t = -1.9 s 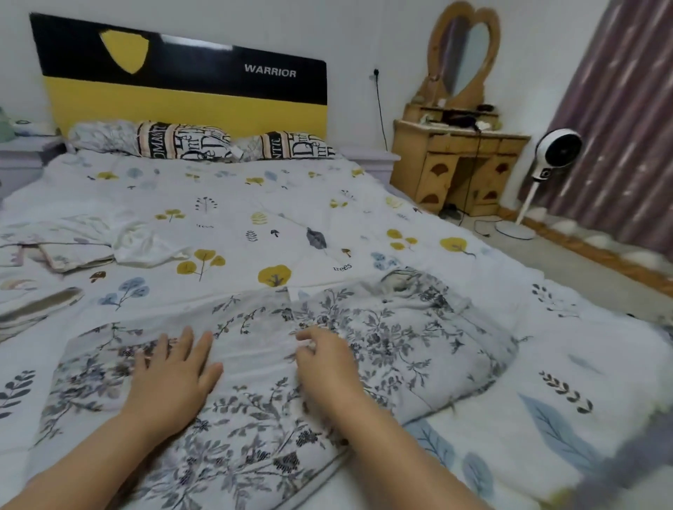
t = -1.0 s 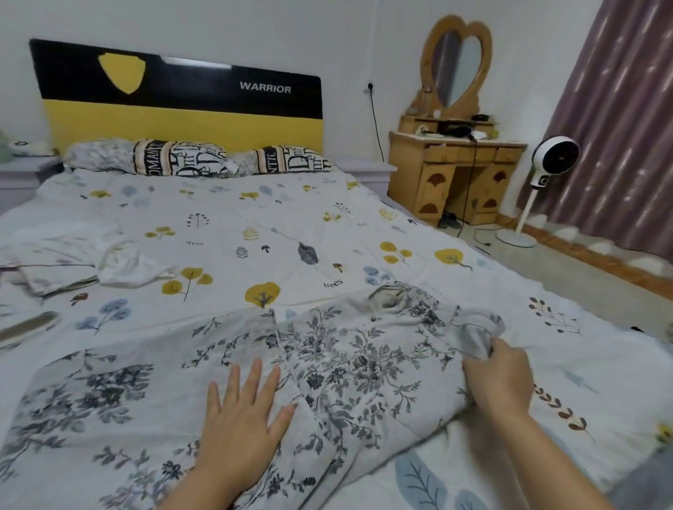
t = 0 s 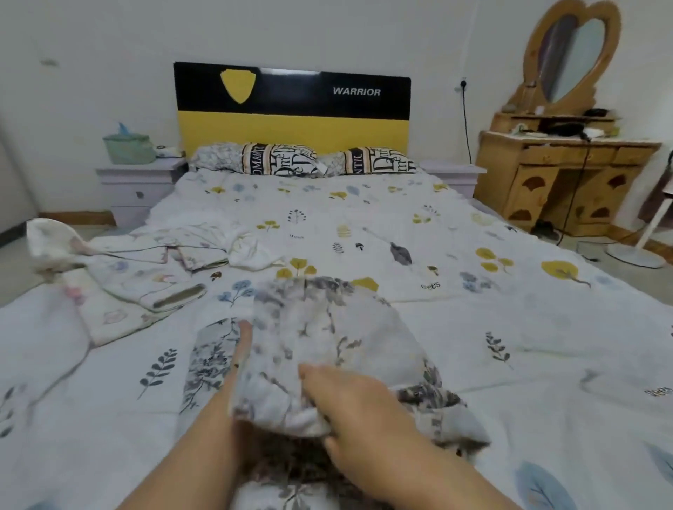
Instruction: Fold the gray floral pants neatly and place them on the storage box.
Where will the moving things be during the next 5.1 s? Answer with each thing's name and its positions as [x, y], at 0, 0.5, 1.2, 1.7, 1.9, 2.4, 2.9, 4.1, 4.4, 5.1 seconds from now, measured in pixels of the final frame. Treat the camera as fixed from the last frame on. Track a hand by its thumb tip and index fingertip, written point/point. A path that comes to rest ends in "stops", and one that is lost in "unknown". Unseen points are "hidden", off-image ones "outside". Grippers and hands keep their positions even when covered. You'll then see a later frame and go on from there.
gray floral pants: [326, 363] [310, 398] [329, 405] [325, 412] [320, 412] [310, 418] [315, 417] [206, 419] [223, 413] [248, 417]
left hand: [245, 313]/[280, 342] [276, 336]/[246, 327] [342, 338]/[330, 298] [344, 344]/[323, 308] [333, 388]/[321, 327] [316, 404]/[308, 344] [281, 384]/[284, 330] [248, 334]/[254, 300] [234, 336]/[238, 310] [277, 295]/[270, 304]
right hand: [320, 404]/[301, 388] [344, 368]/[348, 341] [369, 359]/[392, 323] [369, 379]/[396, 331] [322, 426]/[339, 388] [385, 397]/[393, 364] [387, 413]/[416, 422] [210, 383]/[208, 362] [181, 493]/[205, 437] [303, 426]/[292, 413]

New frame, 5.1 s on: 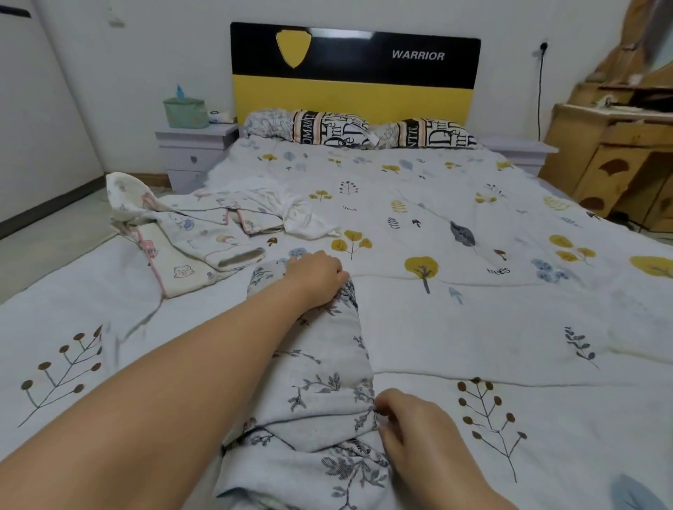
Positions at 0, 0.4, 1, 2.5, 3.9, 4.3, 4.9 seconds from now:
gray floral pants: [316, 384] [311, 390] [314, 375] [315, 368] [277, 387] outside hidden
left hand: [344, 266]/[334, 275] [333, 258]/[323, 267] [315, 238]/[303, 245] [312, 287]/[317, 264] [228, 347]/[234, 340] outside unknown
right hand: [376, 401]/[362, 386] [374, 432]/[383, 427] [361, 426]/[379, 439] [245, 475]/[243, 456] [295, 342]/[308, 349] outside/[41, 462] unknown

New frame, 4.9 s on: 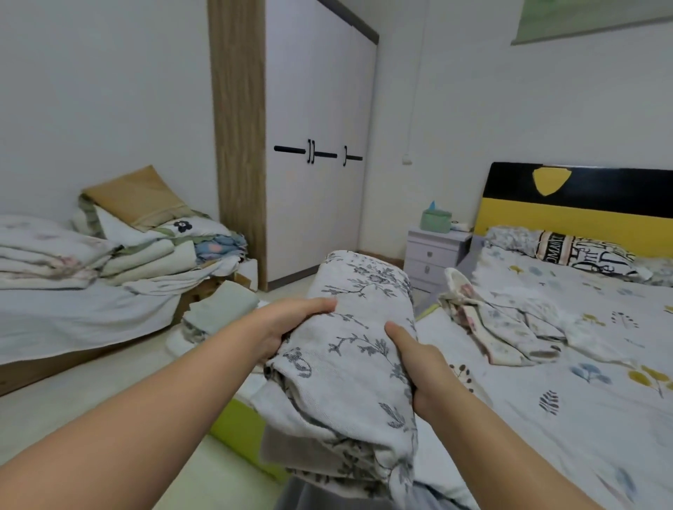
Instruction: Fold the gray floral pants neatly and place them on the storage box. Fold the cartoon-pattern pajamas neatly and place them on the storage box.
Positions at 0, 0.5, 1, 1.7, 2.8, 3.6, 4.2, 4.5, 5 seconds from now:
gray floral pants: [347, 363] [285, 322] [272, 329] [279, 361] [281, 310] stops
cartoon-pattern pajama top: [505, 324] [505, 324] [505, 324] [505, 324] [505, 324] [505, 324] [505, 324] [524, 316] [611, 342]
left hand: [340, 303]/[338, 319] [282, 277]/[285, 275] [276, 293]/[279, 291] [290, 311]/[289, 301] [342, 343]/[338, 351] [538, 403]/[546, 412] [516, 357]/[504, 328] [507, 357]/[499, 363] [606, 407]/[594, 420]
right hand: [380, 322]/[377, 339] [316, 287]/[314, 297] [300, 303]/[300, 313] [292, 315]/[299, 302] [355, 348]/[367, 354] [598, 437]/[614, 447] [528, 353]/[530, 320] [512, 357]/[514, 360] [611, 427]/[622, 432]

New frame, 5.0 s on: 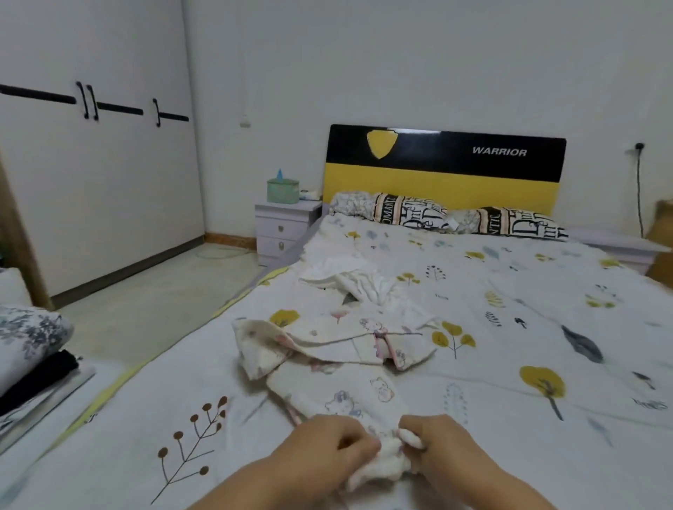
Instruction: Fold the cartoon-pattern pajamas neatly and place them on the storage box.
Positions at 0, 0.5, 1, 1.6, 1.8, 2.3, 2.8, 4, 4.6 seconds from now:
cartoon-pattern pajama top: [336, 384] outside outside outside outside outside outside [472, 476] [492, 478]
left hand: [383, 436]/[370, 460] outside [330, 393]/[358, 388] outside/[442, 508] outside outside [457, 430]/[465, 404] [454, 347]/[441, 309] [328, 350]/[321, 348]
right hand: [398, 449]/[404, 463] outside outside outside outside outside outside [592, 353]/[619, 345] outside

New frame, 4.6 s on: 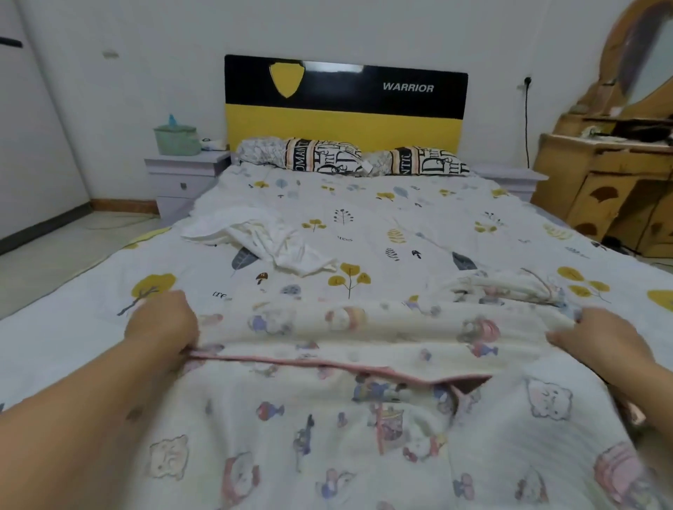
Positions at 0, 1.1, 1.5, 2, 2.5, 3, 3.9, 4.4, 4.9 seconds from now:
cartoon-pattern pajama top: [368, 405] [378, 419] [390, 463] outside [396, 451] [421, 438] [374, 386] [370, 387] [365, 387]
left hand: [186, 313]/[182, 311] [376, 419]/[341, 381] outside [475, 509]/[480, 500] outside/[433, 494] [434, 456]/[421, 460] [257, 306]/[234, 302] unknown
right hand: [544, 334]/[570, 339] [569, 405]/[548, 355] outside outside outside [601, 361]/[623, 367] [485, 295]/[489, 273] unknown

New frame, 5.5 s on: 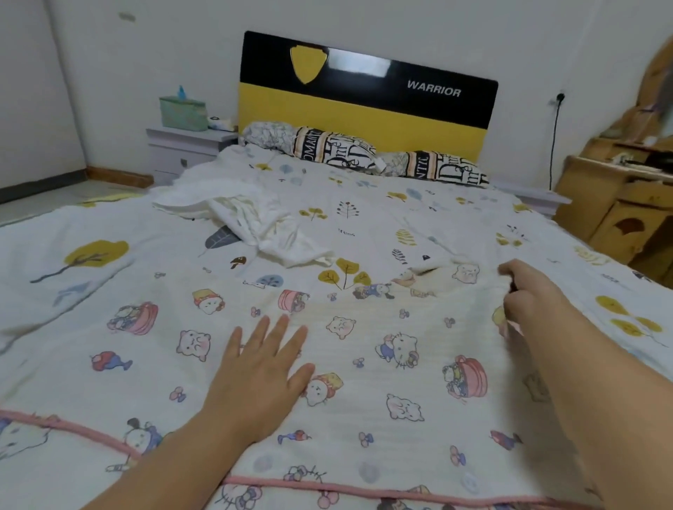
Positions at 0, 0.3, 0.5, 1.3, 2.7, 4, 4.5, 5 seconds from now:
cartoon-pattern pajama top: [326, 415] [344, 420] [359, 427] [333, 440] [306, 444] [315, 468] outside outside
left hand: [303, 370]/[306, 312] [319, 369]/[302, 320] [298, 308]/[299, 327] [260, 398]/[267, 394] [238, 493]/[204, 502] [303, 479]/[281, 393] outside unknown
right hand: [492, 273]/[504, 277] [455, 362]/[447, 366] [479, 440]/[463, 443] [513, 345]/[511, 335] [403, 352]/[391, 355] [315, 462]/[326, 409] outside unknown

